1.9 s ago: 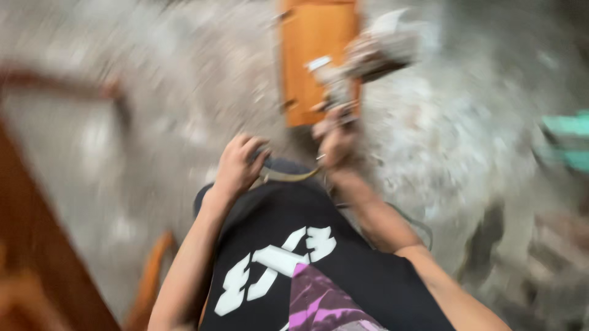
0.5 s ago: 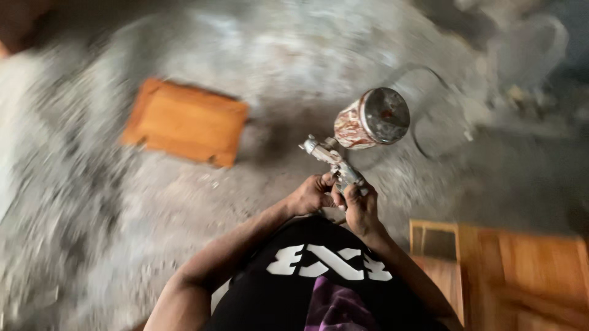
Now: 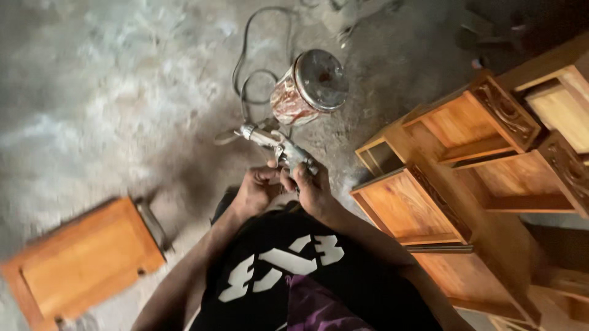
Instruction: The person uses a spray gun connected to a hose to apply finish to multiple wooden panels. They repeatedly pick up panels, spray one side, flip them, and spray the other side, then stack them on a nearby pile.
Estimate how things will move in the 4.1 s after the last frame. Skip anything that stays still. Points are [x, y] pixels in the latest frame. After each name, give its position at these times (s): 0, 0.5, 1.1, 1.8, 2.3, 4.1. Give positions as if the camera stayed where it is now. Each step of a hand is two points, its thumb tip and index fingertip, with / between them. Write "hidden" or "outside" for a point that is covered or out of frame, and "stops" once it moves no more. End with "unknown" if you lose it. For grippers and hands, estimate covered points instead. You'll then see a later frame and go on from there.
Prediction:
metal spray gun with paint cup: [283, 127] [228, 35] outside outside outside outside
yellowish air hose: [244, 92] [187, 62] [202, 40] outside outside [251, 99]
left hand: [290, 189]/[291, 188] [235, 118]/[234, 117] [183, 70]/[185, 71] outside outside outside
right hand: [302, 169]/[281, 158] [232, 82]/[218, 77] outside outside outside outside

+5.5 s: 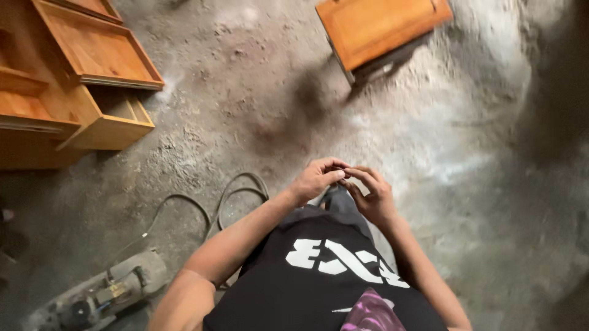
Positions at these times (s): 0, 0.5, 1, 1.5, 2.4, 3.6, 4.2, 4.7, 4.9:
orange varnished cabinet door: [382, 20] [382, 20] [382, 20] [384, 21] outside outside outside outside outside
left hand: [340, 173]/[348, 170] [333, 75]/[332, 73] [321, 46]/[310, 58] [319, 49]/[320, 74] outside/[239, 6] outside outside outside outside
right hand: [346, 185]/[348, 171] [388, 65]/[393, 45] outside outside outside outside outside outside outside

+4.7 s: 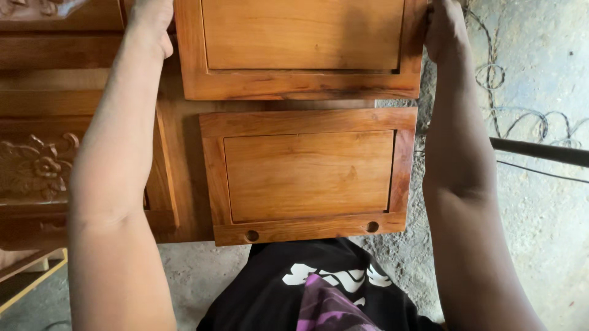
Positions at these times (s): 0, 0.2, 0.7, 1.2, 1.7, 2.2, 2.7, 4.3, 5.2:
orange varnished cabinet door: [302, 20] [302, 22] [286, 25] [286, 25] [286, 25] [286, 25] [286, 25] [286, 25] hidden
left hand: outside outside [399, 158]/[383, 138] [456, 171]/[444, 175] [420, 86]/[411, 83] [403, 57]/[394, 53] outside [432, 326]/[417, 312] outside
right hand: outside/[420, 7] outside/[418, 15] [469, 168]/[471, 147] [475, 201]/[483, 183] [474, 104]/[474, 82] outside outside [309, 299]/[290, 284] outside

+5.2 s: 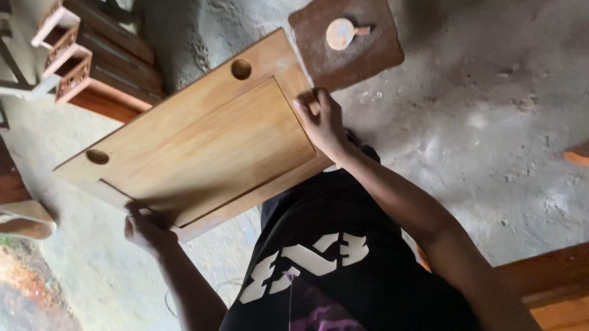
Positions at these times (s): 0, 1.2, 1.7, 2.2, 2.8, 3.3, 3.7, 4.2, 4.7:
carved cabinet door with pale back: [202, 147] [335, 18] [342, 40] [350, 46] [345, 31] stops
left hand: [126, 206]/[145, 214] [268, 37]/[269, 52] [291, 50]/[297, 57] [295, 55]/[293, 63] [340, 105]/[324, 102] [394, 106]/[411, 97] outside/[476, 17] outside outside
right hand: [299, 103]/[306, 103] outside outside/[408, 1] outside [397, 84]/[407, 52] [400, 124]/[396, 87] [538, 33]/[540, 14] outside outside

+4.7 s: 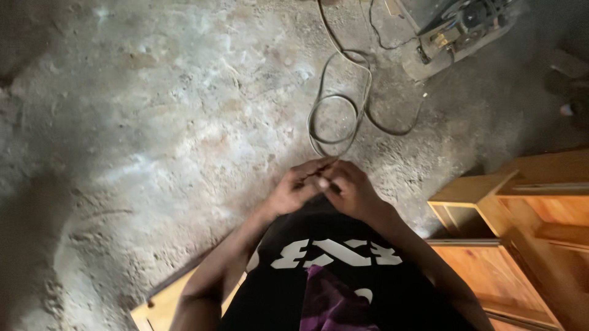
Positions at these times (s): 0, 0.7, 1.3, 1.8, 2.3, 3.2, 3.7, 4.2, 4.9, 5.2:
metal spray gun with paint cup: hidden hidden hidden outside outside outside outside outside outside [19, 220]
yellowish air hose: [345, 92] [345, 92] [345, 92] [345, 92] outside outside outside outside [114, 92] [184, 136]
left hand: [324, 185]/[330, 161] outside outside outside outside outside outside outside [141, 103]/[144, 111] [208, 136]/[211, 140]
right hand: [321, 187]/[324, 178] outside outside outside outside outside outside outside outside/[21, 117] [34, 190]/[65, 196]

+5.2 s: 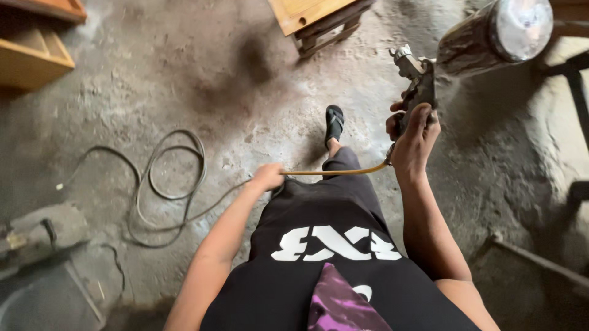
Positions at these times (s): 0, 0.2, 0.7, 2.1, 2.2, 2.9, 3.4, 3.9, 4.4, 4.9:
metal spray gun with paint cup: [440, 66] [393, 20] [320, 50] [338, 20] [329, 25] [371, 18] outside outside outside outside
yellowish air hose: [294, 173] [271, 176] [279, 167] [254, 146] [265, 137] [285, 104] [346, 124] [329, 121] [271, 155] [293, 135]
left hand: [286, 178]/[286, 173] [268, 163]/[265, 161] [286, 120]/[284, 122] [300, 71]/[299, 64] [314, 58]/[317, 45] [382, 28]/[384, 6] [437, 39]/[437, 34] [405, 12]/[401, 8] [308, 31]/[304, 27] [320, 19]/[315, 21]
right hand: [426, 106]/[405, 103] [383, 56]/[373, 64] [322, 72]/[325, 65] [336, 46]/[340, 42] [336, 56]/[336, 45] [385, 45]/[380, 34] outside outside outside outside

